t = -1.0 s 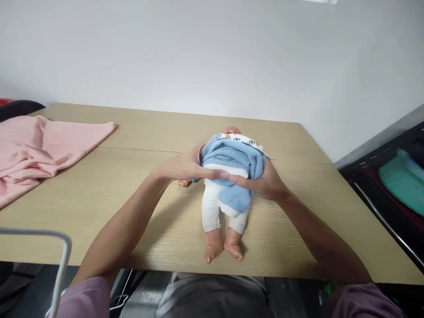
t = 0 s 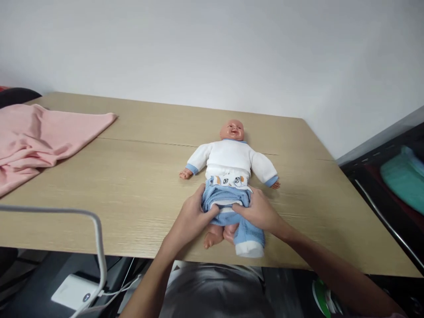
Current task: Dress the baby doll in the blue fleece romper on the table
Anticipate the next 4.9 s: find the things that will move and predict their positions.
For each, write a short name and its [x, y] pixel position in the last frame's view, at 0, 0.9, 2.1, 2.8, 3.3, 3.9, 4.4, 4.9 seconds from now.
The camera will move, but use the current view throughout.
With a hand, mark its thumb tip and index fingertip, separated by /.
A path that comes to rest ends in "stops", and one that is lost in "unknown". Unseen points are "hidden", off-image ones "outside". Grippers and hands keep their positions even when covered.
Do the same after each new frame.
blue fleece romper: [229, 203] [221, 223] [223, 190] [230, 197] [237, 196] [243, 199] [241, 202] [236, 189]
left hand: [216, 204]/[215, 191] [209, 223]/[204, 222] [207, 190]/[209, 186] [201, 173]/[199, 170] [244, 179]/[234, 175] [245, 189]/[248, 190] [239, 198]/[240, 200] [235, 187]/[248, 187]
right hand: [233, 204]/[232, 197] [224, 217]/[220, 203] [226, 204]/[227, 191] [252, 192]/[247, 185] [250, 201]/[245, 194] [260, 221]/[252, 213] [263, 214]/[254, 215] [257, 186]/[247, 197]

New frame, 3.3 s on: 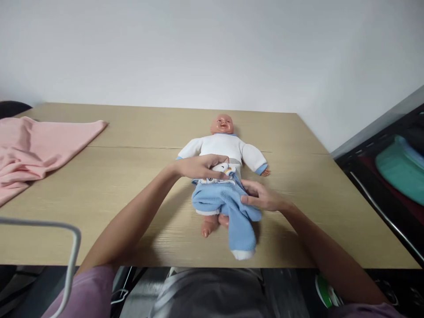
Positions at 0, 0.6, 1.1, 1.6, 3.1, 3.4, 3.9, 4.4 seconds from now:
blue fleece romper: [227, 199] [232, 201] [230, 204] [224, 191] [241, 217] [245, 217] [240, 213] [235, 200]
left hand: [231, 181]/[222, 177] [232, 191]/[237, 191] [225, 201]/[228, 202] [220, 190]/[238, 188] [226, 217]/[225, 207] [230, 220]/[233, 199] [232, 215]/[236, 198] [229, 207]/[228, 206]
right hand: [239, 202]/[235, 196] [249, 223]/[243, 214] [251, 216]/[245, 217] [245, 187]/[237, 198] [250, 226]/[251, 224] [256, 224]/[254, 219] [241, 222]/[250, 211] [251, 207]/[250, 201]

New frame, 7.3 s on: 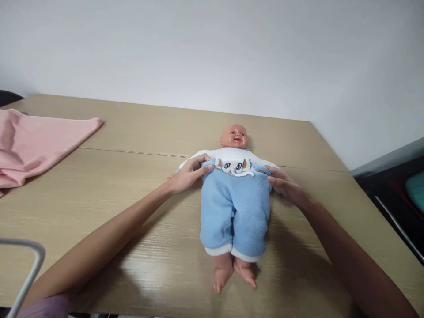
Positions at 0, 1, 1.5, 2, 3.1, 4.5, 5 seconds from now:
blue fleece romper: [235, 203] [233, 203] [233, 200] [233, 205] [227, 205] [227, 201] [228, 202]
baby doll: [235, 187] [235, 187] [235, 187] [233, 186] [226, 183] stops
left hand: [215, 165]/[211, 170] [215, 163]/[216, 167] [210, 159]/[208, 168] [200, 163]/[200, 168] [193, 157]/[193, 160] [212, 149]/[209, 150] unknown
right hand: [265, 178]/[258, 179] [259, 166]/[255, 171] [252, 165]/[257, 157] [197, 164]/[195, 166] [209, 161]/[216, 166] [225, 157]/[234, 157] [226, 157]/[236, 158]

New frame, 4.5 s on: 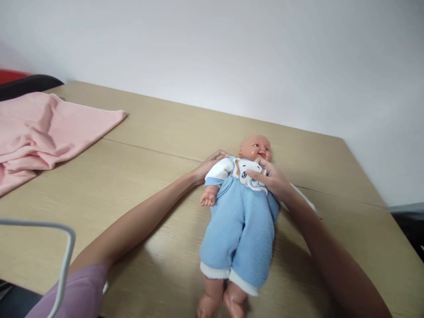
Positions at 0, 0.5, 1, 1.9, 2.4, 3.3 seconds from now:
right hand: [245, 173]/[254, 172] [247, 173]/[256, 174] [247, 177]/[256, 179] [260, 180]/[265, 183] [291, 213]/[299, 196] [277, 201]/[281, 192]

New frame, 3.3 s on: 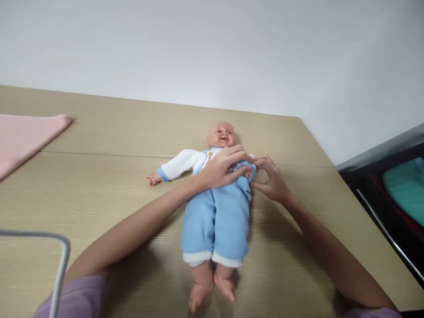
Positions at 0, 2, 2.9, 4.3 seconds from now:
left hand: [252, 169]/[253, 166] [229, 154]/[235, 148] [238, 158]/[232, 152] [192, 171]/[189, 173]

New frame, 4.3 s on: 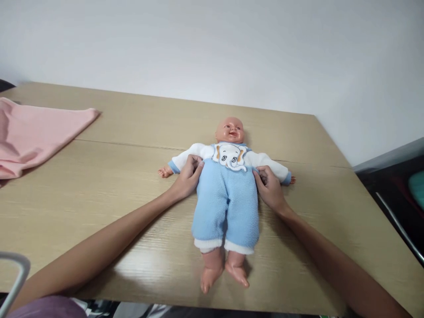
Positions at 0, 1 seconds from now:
left hand: [204, 162]/[201, 165] [261, 172]/[267, 156]
right hand: [253, 171]/[254, 175] [287, 177]/[298, 165]

